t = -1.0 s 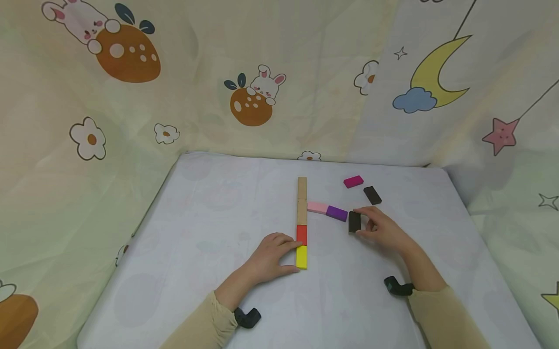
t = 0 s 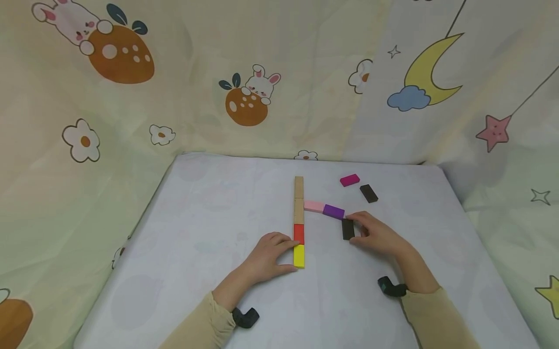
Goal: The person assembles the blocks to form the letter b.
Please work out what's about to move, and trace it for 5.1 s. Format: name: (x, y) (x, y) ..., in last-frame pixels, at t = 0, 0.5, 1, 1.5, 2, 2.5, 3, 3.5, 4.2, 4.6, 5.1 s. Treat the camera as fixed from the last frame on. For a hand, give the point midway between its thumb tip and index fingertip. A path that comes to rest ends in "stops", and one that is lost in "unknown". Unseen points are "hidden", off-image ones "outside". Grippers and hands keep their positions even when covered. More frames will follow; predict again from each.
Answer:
black rectangular block: (369, 193) (369, 193) (369, 193) (369, 193) (369, 193) (365, 194) (365, 193) (365, 195) (360, 210) (353, 229) (347, 243)
right hand: (351, 229) (345, 226) (349, 227) (352, 222) (386, 193) (377, 193) (369, 192) (369, 194) (364, 212) (357, 231) (353, 246)

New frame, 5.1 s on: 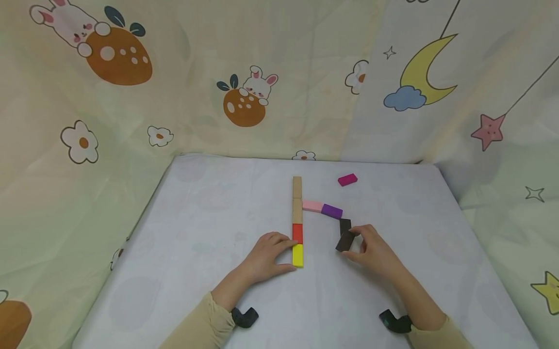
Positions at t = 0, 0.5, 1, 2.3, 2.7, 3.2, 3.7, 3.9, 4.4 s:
black rectangular block: (345, 241) (343, 250) (341, 251) stops
right hand: (351, 245) (346, 253) (346, 257) (345, 253) (351, 246) (366, 206) (362, 185) (359, 181) (354, 179)

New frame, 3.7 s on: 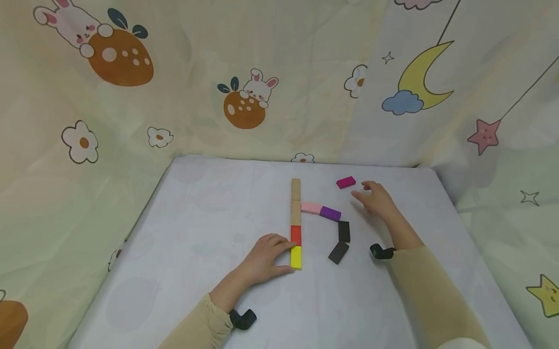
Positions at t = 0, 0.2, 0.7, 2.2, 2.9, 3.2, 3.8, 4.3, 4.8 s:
magenta rectangular block: (346, 182) (346, 182) (346, 182) (347, 185) (345, 195) (340, 209) (321, 240) (313, 255) (314, 256)
right hand: (360, 187) (358, 184) (352, 182) (352, 186) (352, 196) (346, 210) (327, 242) (319, 257) (319, 258)

